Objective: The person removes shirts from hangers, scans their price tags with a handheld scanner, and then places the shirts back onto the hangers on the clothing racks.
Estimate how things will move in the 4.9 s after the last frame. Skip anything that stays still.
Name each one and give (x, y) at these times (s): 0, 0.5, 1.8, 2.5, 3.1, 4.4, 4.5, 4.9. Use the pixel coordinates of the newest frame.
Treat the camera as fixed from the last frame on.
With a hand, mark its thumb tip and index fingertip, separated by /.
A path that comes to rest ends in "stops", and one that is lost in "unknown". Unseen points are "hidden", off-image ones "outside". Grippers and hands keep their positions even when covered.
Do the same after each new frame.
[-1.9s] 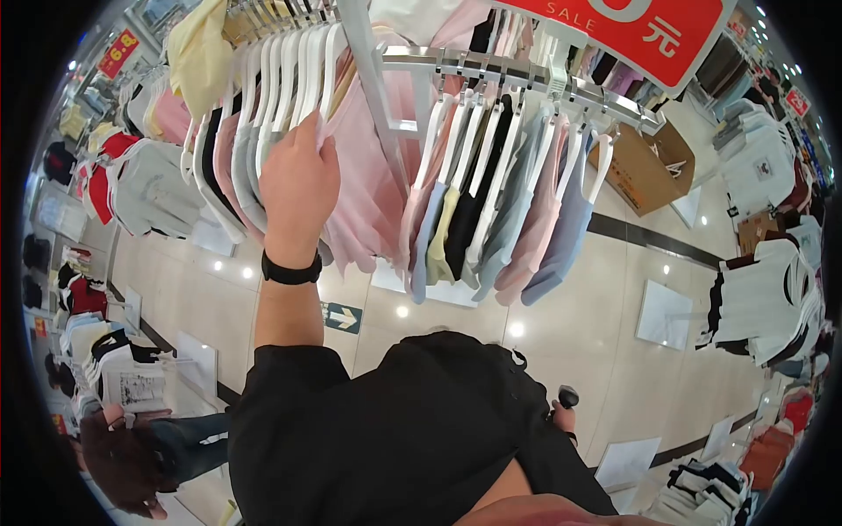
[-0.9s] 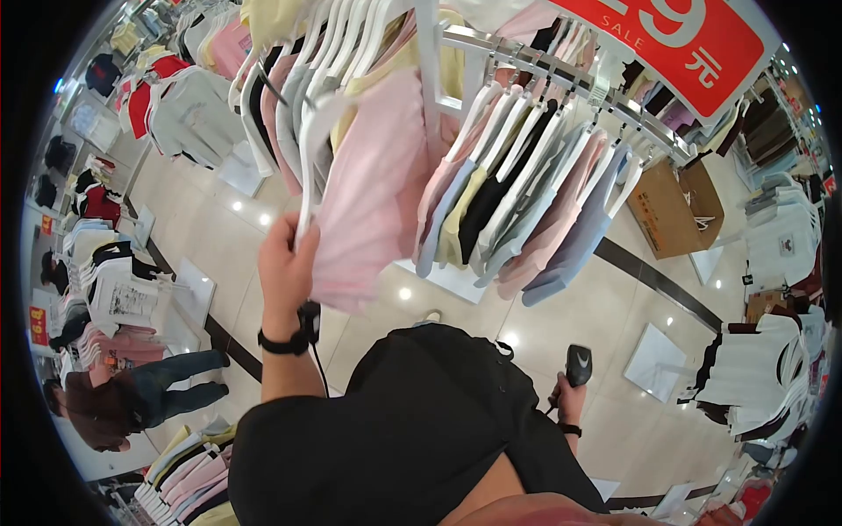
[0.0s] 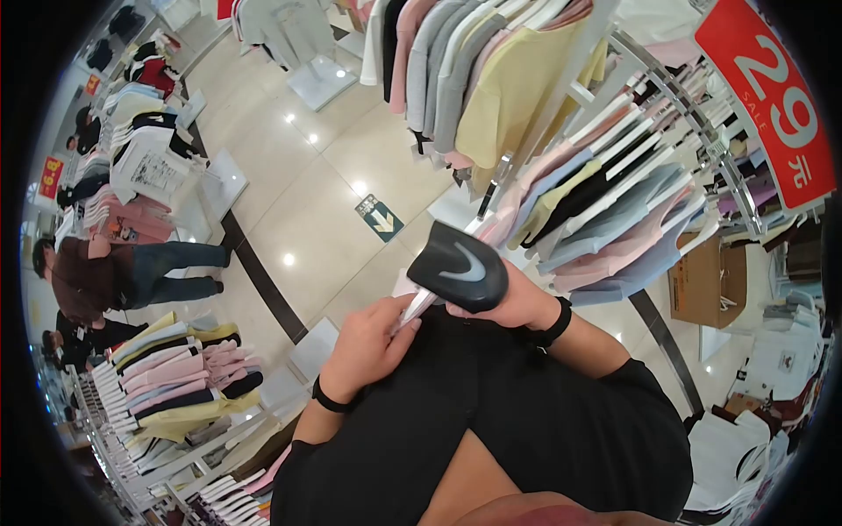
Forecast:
black handheld barcode scanner: (460, 267) (518, 222) outside (609, 55) (479, 279) (521, 388) (515, 389) (520, 337)
light pink shirt: (405, 284) (403, 298) (429, 224) (395, 187) (469, 224) (486, 215) (480, 215) (491, 150)
white plastic hanger: (424, 300) (434, 283) (527, 57) (538, 80) stops
left hand: (414, 327)/(413, 300) (418, 332)/(383, 324) (427, 232)/(425, 234) (416, 202)/(416, 206) (489, 155)/(503, 163) (494, 262)/(530, 199) (521, 254)/(558, 215) (565, 289)/(592, 266)
right hand: (454, 315)/(441, 260) (493, 271)/(483, 215) (548, 13)/outside (561, 80)/(572, 68) (459, 304)/(472, 248) (491, 402)/(525, 359) (484, 399)/(518, 354) (488, 353)/(524, 317)

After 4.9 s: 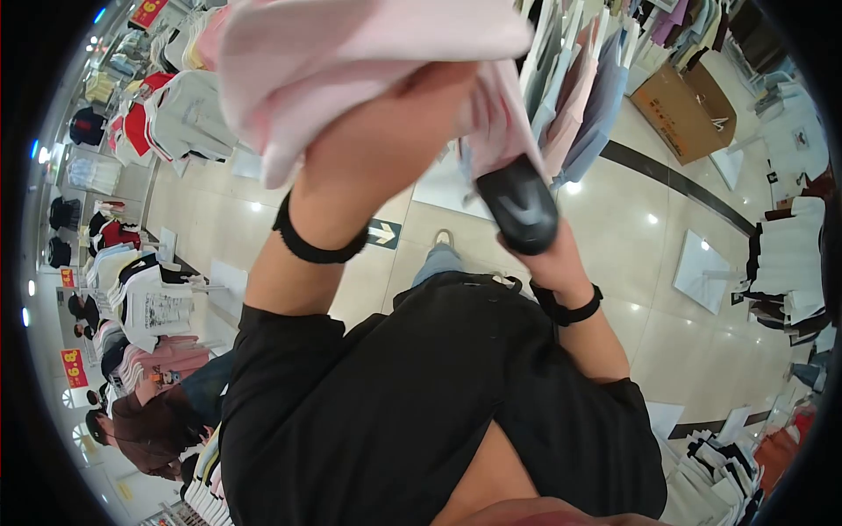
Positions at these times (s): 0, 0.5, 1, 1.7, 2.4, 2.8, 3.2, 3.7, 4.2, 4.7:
black handheld barcode scanner: (518, 205) (588, 173) (582, 218) (569, 197) (562, 275) (566, 279) (571, 285) (577, 299) (556, 264) (577, 292)
light pink shirt: (368, 59) (490, 207) (473, 195) (476, 204) (451, 182) (453, 184) (455, 180) (418, 233) (267, 33) outside
left hand: (463, 74)/(465, 41) (514, 253)/(517, 195) (486, 194)/(481, 177) (519, 243)/(520, 196) (468, 165)/(469, 157) (471, 165)/(472, 156) (476, 169)/(475, 157) (404, 213)/(403, 205) outside outside
right hand: (500, 239)/(510, 185) (567, 205)/(557, 187) (554, 246)/(566, 215) (545, 223)/(550, 200) (536, 308)/(552, 286) (540, 312)/(555, 287) (546, 311)/(565, 282) (566, 314)/(575, 312) (543, 281)/(556, 275) (557, 303)/(561, 311)

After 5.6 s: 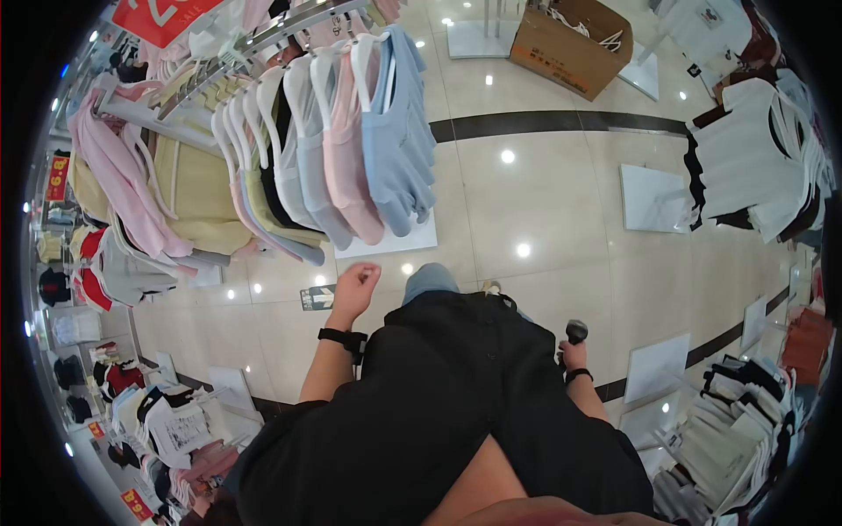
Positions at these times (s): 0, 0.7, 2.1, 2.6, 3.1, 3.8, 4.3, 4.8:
black handheld barcode scanner: (576, 331) (634, 261) (471, 4) (423, 8) (413, 35) (394, 38) (390, 54) (456, 1)
light blue shirt: (399, 138) (399, 138) (399, 138) (403, 109) (415, 127) (428, 165) (473, 169) (464, 140)
white plastic hanger: (364, 63) (364, 63) (364, 63) (365, 65) (376, 97) (388, 119) (393, 142) (372, 105)
left hand: (378, 272)/(376, 270) (464, 222)/(459, 229) (374, 86)/(345, 84) (383, 102)/(372, 99) (395, 119)/(384, 119) (429, 205)/(426, 199) (461, 119)/(468, 125) (460, 105)/(461, 109)
right hand: (562, 342)/(567, 341) (627, 270)/(631, 273) (484, 13)/(478, 13) (435, 7)/(407, 9) (420, 31)/(401, 37) (411, 35)/(387, 40) (409, 52)/(372, 59) (461, 14)/(443, 22)

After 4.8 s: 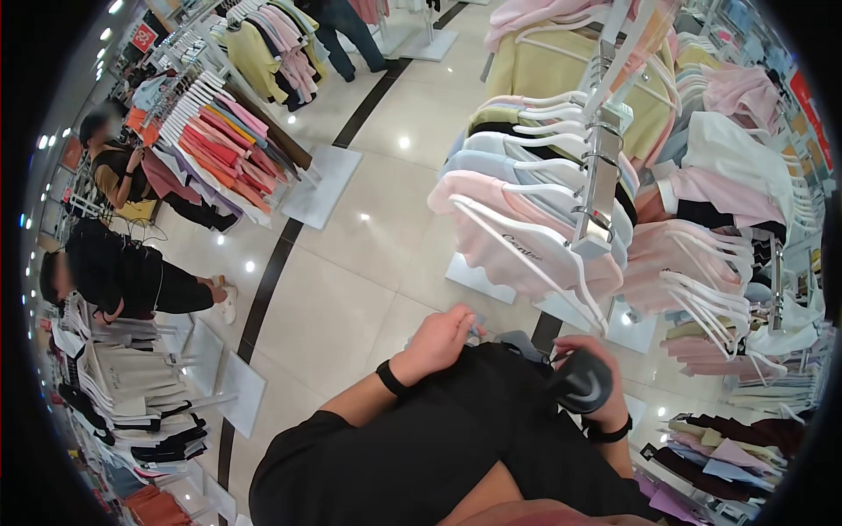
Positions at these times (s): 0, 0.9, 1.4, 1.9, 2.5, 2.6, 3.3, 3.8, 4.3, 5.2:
black handheld barcode scanner: (579, 381) (624, 430) (663, 449) (608, 449) (613, 467) (632, 461) (600, 436) (657, 399) (682, 414) (561, 478)
light blue shirt: (474, 325) (581, 418) (611, 431) (641, 447) (574, 420) (576, 400) (540, 385) (550, 402) (561, 395) (490, 412)
left hand: (473, 320)/(473, 321) (567, 427)/(567, 414) (617, 455)/(605, 450) (627, 490)/(620, 479) (571, 437)/(579, 411) (580, 418)/(579, 403) (567, 427)/(574, 399) (526, 395)/(523, 374) (561, 409)/(560, 377) (478, 410)/(516, 376)
right hand: (560, 377)/(561, 353) (613, 448)/(620, 416) (640, 463)/(657, 413) (592, 464)/(593, 419) (595, 482)/(594, 459) (607, 474)/(608, 435) (579, 455)/(589, 421) (625, 423)/(632, 398) (654, 434)/(650, 414) (563, 488)/(549, 463)

